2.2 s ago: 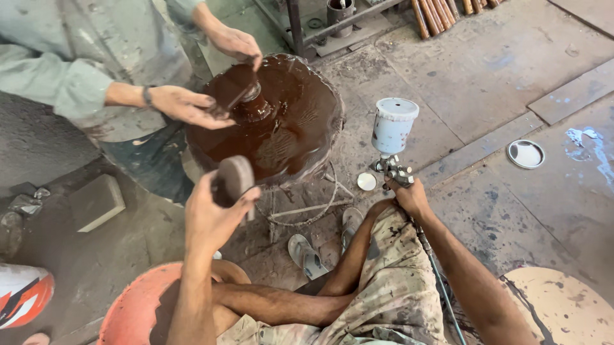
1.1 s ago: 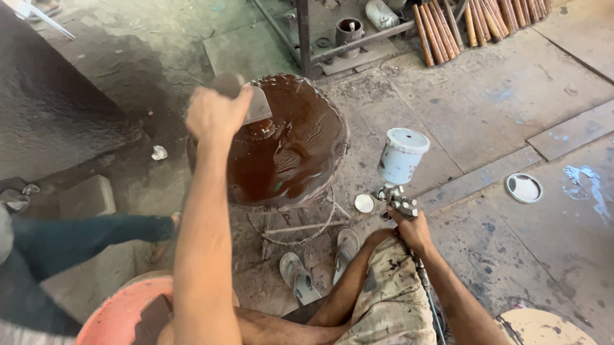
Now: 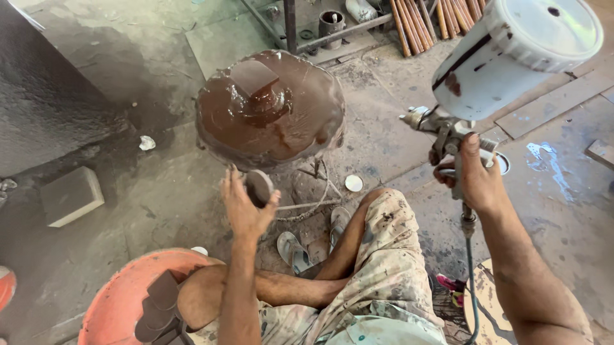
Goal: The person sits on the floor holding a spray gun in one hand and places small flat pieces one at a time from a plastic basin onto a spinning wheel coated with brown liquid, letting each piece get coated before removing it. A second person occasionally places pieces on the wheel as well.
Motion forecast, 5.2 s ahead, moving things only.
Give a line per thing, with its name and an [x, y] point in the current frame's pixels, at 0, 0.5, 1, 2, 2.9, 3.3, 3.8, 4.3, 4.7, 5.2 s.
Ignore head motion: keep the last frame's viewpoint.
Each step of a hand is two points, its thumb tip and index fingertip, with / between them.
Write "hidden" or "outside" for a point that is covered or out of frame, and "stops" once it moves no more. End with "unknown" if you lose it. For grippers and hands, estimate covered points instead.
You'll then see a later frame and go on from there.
spray gun with white cup: [480, 101] [488, 126] [499, 135] [486, 104] [427, 55] [417, 69] [379, 145] stops
flat arch-shaped piece: [259, 188] [331, 198] [279, 215] [311, 203] [340, 193] [306, 221] [279, 214] [283, 220] stops
left hand: [279, 193]/[232, 166] [348, 209]/[318, 178] [301, 224]/[264, 188] [324, 215]/[296, 182] [354, 208]/[324, 171] [318, 235]/[293, 200] [293, 221]/[269, 201] [297, 225]/[274, 206] stops
right hand: [474, 135]/[441, 141] [483, 161]/[451, 163] [499, 172]/[457, 175] [482, 137]/[444, 143] [440, 79]/[413, 102] [394, 116]/[400, 121] [376, 177]/[377, 177] stops

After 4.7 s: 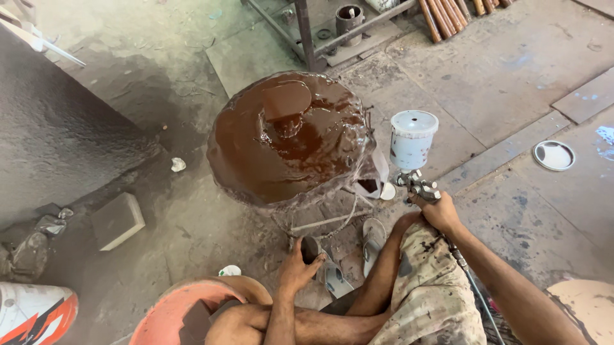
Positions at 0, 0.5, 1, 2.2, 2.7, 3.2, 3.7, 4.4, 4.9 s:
flat arch-shaped piece: [310, 249] [309, 250] [311, 252] [314, 256] [314, 256] [317, 253] [309, 268] [307, 263] [330, 276]
left hand: [324, 257]/[299, 235] [325, 258]/[300, 234] [325, 263]/[302, 235] [327, 269]/[306, 241] [327, 270]/[306, 242] [333, 265]/[312, 241] [300, 241]/[303, 245] [305, 268]/[299, 256] [316, 289]/[315, 277]

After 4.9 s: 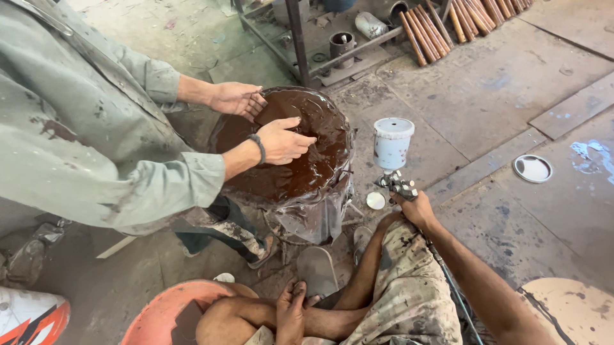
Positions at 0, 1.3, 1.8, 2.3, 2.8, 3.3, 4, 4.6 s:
spray gun with white cup: [392, 161] [395, 163] [475, 142] [506, 134] [503, 133] [486, 123] [486, 127] [491, 122]
round paint-coated spinning wheel: [286, 158] [286, 158] [277, 149] [278, 149] [276, 147] [275, 147] [269, 151] [270, 156]
flat arch-shaped piece: [316, 272] [271, 118] stops
left hand: [303, 285]/[303, 275] [274, 134]/[248, 119] [231, 192]/[216, 183] [245, 205]/[228, 193] [319, 214]/[302, 198] [318, 215]/[282, 199] [294, 225]/[270, 199] [357, 209]/[338, 181]
right hand: [389, 192]/[394, 194] [392, 192]/[396, 196] [477, 181]/[453, 181] [503, 171]/[469, 176] [500, 174]/[466, 178] [492, 159]/[452, 172] [490, 171]/[457, 179] [494, 167]/[456, 173]

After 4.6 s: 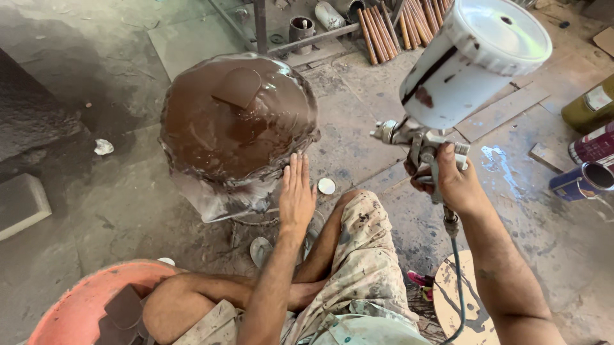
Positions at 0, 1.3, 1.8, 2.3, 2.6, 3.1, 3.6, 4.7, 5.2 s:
spray gun with white cup: [449, 103] [394, 60] [350, 143] [350, 149] [349, 149] [353, 150] [353, 150] [362, 165] [371, 158]
left hand: [318, 184]/[302, 156] [324, 200]/[312, 169] [277, 241]/[266, 221] [280, 253]/[269, 236] [285, 247]/[274, 230] [283, 251]/[273, 233] [282, 251]/[272, 235] [289, 248]/[284, 230] [304, 254]/[305, 246]
right hand: [448, 141]/[415, 149] [378, 116]/[378, 118] [347, 174]/[350, 179] [348, 181]/[351, 181] [346, 179]/[350, 179] [350, 179]/[352, 180] [350, 180]/[353, 179] [357, 177]/[358, 174] [360, 180]/[360, 179]

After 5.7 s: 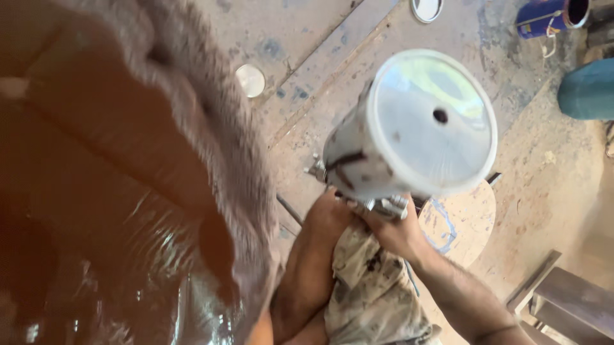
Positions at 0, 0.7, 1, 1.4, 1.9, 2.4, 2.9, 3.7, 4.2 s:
spray gun with white cup: [393, 149] [370, 138] [339, 108] [336, 102] [388, 98] [374, 90] [363, 87] [348, 107] [350, 102]
left hand: [317, 231]/[318, 215] [359, 207]/[364, 192] [320, 194]/[318, 178] [253, 222]/[231, 206] outside outside outside outside unknown
right hand: [357, 206]/[357, 200] [349, 189]/[344, 179] [338, 168]/[338, 165] [334, 164]/[335, 162] [357, 153]/[359, 144] [354, 148]/[353, 134] [347, 148]/[347, 136] [340, 173]/[340, 163] [340, 168]/[338, 159]

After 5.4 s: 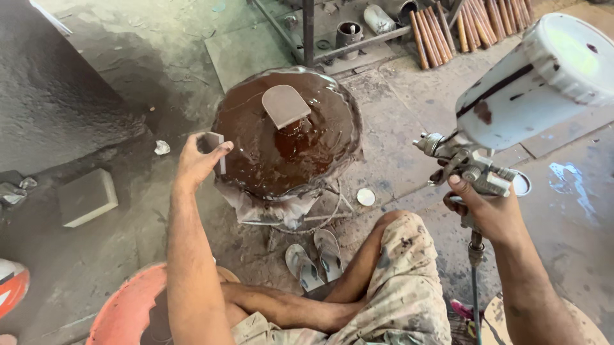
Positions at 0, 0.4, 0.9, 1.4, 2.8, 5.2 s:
spray gun with white cup: [499, 125] [530, 153] [533, 162] [530, 149] [503, 127] [409, 160]
round paint-coated spinning wheel: [286, 134] [287, 137] [291, 137] [292, 134] [282, 130] [295, 120]
flat arch-shaped piece: [212, 149] [222, 171] [257, 197] [282, 216] hidden [320, 224]
left hand: [229, 146]/[210, 135] [241, 169]/[216, 157] [281, 199]/[250, 185] [306, 221]/[267, 193] [312, 231]/[286, 190] [306, 212]/[325, 208]
right hand: [454, 178]/[453, 172] [529, 194]/[485, 195] [537, 203]/[493, 199] [528, 187]/[481, 188] [511, 172]/[461, 173] [396, 175]/[397, 172]

